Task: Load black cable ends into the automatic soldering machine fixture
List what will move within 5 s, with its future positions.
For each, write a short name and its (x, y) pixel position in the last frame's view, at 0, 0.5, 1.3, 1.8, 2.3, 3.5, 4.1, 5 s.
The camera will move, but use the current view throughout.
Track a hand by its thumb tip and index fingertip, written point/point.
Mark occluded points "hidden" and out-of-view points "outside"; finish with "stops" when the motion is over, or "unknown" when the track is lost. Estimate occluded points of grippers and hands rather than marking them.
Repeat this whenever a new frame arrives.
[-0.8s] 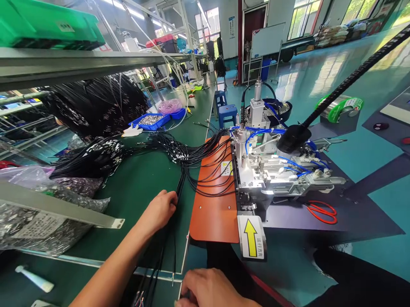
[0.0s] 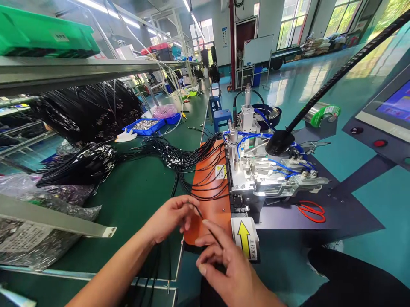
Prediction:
black cable with stripped end: (204, 219) (250, 213) (247, 205) (247, 205) (247, 205) (247, 206) (247, 206) (249, 212)
left hand: (196, 206)/(199, 204) (245, 215)/(250, 215) (241, 209)/(245, 212) (242, 209)/(240, 217) (241, 209)/(242, 214) (242, 212)/(241, 216) (240, 214)/(240, 218) (243, 214)/(244, 219)
right hand: (205, 267)/(203, 226) (259, 220)/(258, 209) (263, 219)/(261, 208) (260, 218)/(254, 203) (258, 224)/(252, 205) (260, 206)/(260, 210) (255, 205)/(252, 206) (259, 200)/(256, 211)

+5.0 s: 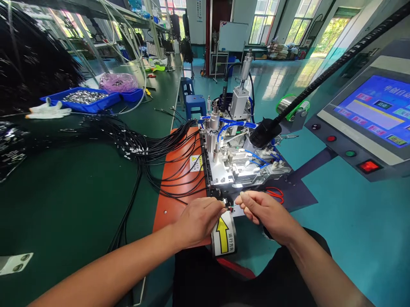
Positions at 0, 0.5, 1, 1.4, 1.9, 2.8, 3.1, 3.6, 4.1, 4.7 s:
black cable with stripped end: (229, 207) (226, 206) (225, 204) (224, 203) (226, 204) (221, 200) stops
left hand: (223, 211)/(222, 215) (222, 211)/(220, 215) (222, 208)/(217, 215) (221, 208)/(216, 216) (220, 210)/(217, 217) (212, 203)/(216, 205) stops
right hand: (239, 194)/(235, 206) (232, 208)/(230, 214) (230, 204)/(228, 209) (229, 203)/(227, 208) (234, 200)/(233, 208) (229, 196)/(232, 207) (230, 196)/(231, 206) (230, 196)/(230, 206) (230, 197)/(230, 207) (231, 200)/(228, 206)

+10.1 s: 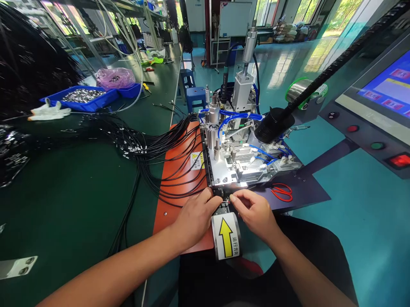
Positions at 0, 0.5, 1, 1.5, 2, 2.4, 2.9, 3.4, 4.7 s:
left hand: (215, 207)/(219, 207) (216, 207)/(219, 208) (216, 207)/(219, 208) (214, 207)/(219, 208) (210, 211)/(218, 211) (209, 211)/(219, 210) (209, 211)/(218, 211) (211, 211)/(218, 211) (209, 208)/(210, 212)

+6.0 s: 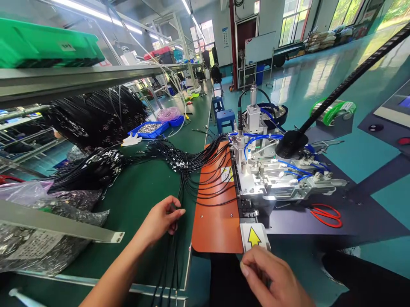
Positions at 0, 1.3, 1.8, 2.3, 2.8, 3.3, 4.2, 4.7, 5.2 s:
black cable with stripped end: (176, 213) (259, 216) (259, 218) (259, 219) (259, 218) (259, 218) (258, 214) stops
left hand: (187, 210)/(180, 210) (254, 221)/(255, 223) (254, 221)/(249, 230) stops
right hand: (248, 270)/(249, 280) (271, 226)/(269, 214) (270, 223)/(267, 213) (270, 225)/(265, 215) (271, 223)/(268, 212) (270, 225)/(267, 216) (268, 241)/(265, 215) (266, 220)/(265, 224) (261, 221)/(259, 224)

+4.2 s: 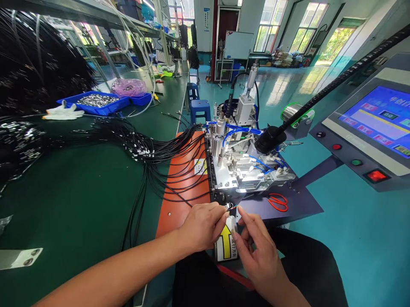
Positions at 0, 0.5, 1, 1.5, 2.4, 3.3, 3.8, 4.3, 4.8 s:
left hand: (227, 215)/(222, 222) (227, 216)/(222, 223) (226, 217)/(221, 224) (226, 217)/(222, 224) (226, 217)/(219, 226) (223, 213)/(229, 210) (215, 211)/(225, 208) (215, 211)/(224, 208) (216, 212)/(223, 210)
right hand: (239, 233)/(238, 208) (238, 214)/(237, 218) (233, 215)/(231, 218) (240, 205)/(239, 214) (231, 208)/(231, 211) (236, 201)/(238, 212) (233, 200)/(232, 210) stops

